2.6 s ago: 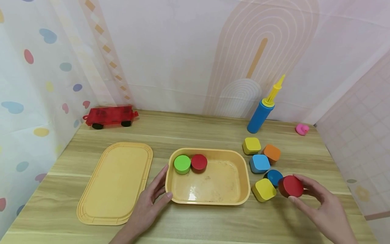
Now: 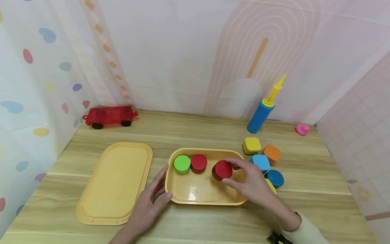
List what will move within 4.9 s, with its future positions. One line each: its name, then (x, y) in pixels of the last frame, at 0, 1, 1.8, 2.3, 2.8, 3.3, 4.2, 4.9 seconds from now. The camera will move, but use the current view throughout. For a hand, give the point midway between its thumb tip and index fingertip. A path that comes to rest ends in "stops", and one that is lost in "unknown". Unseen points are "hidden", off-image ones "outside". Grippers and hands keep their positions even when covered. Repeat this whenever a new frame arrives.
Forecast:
red round block: (222, 170) (217, 168) (216, 167) stops
right hand: (213, 170) (207, 167) (207, 166) (208, 164) (208, 164) (209, 162) (233, 165) (259, 170)

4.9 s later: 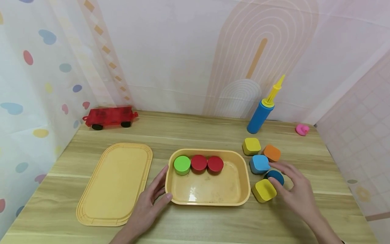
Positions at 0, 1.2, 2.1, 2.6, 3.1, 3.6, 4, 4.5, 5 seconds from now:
dark blue round block: (275, 178) (275, 179) (275, 179) (283, 178) (287, 174) (272, 171) (257, 170) (244, 172) (235, 173)
right hand: (259, 170) (265, 177) (265, 177) (274, 176) (279, 172) (264, 171) (249, 169) (234, 171) (226, 172)

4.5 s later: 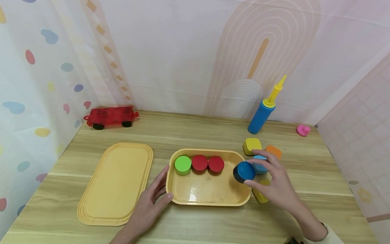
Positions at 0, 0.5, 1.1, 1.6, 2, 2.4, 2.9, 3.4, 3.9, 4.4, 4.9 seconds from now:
dark blue round block: (244, 172) (236, 173) (232, 175) (231, 174) (231, 171) (231, 167) stops
right hand: (235, 171) (226, 172) (223, 173) (222, 173) (223, 170) (224, 167) (224, 168) (233, 166) (247, 166) (258, 172) (255, 182)

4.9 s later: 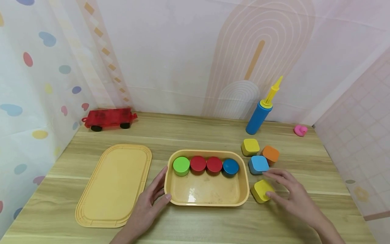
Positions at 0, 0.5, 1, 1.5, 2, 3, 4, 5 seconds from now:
yellow square block: (262, 191) (262, 191) (264, 192) (264, 193) (266, 191) (273, 182) (239, 177) (206, 180)
right hand: (253, 182) (252, 188) (255, 190) (255, 191) (257, 189) (264, 181) (231, 178) (197, 181)

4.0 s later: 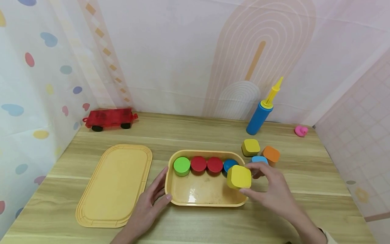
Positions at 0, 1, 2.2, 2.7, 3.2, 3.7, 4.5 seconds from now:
yellow square block: (239, 178) (206, 181) (195, 187) (191, 189) (184, 189) (180, 190) (181, 190)
right hand: (231, 178) (198, 181) (187, 187) (183, 188) (179, 188) (177, 188) (187, 179)

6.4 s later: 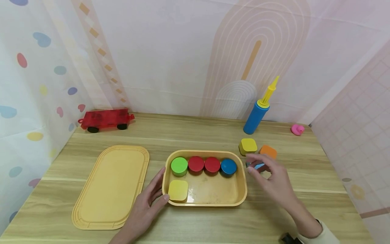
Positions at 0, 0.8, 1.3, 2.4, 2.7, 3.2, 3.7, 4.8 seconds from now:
right hand: (238, 161) (250, 158) (252, 159) (247, 165) (248, 168) (248, 169) (249, 169) (252, 161)

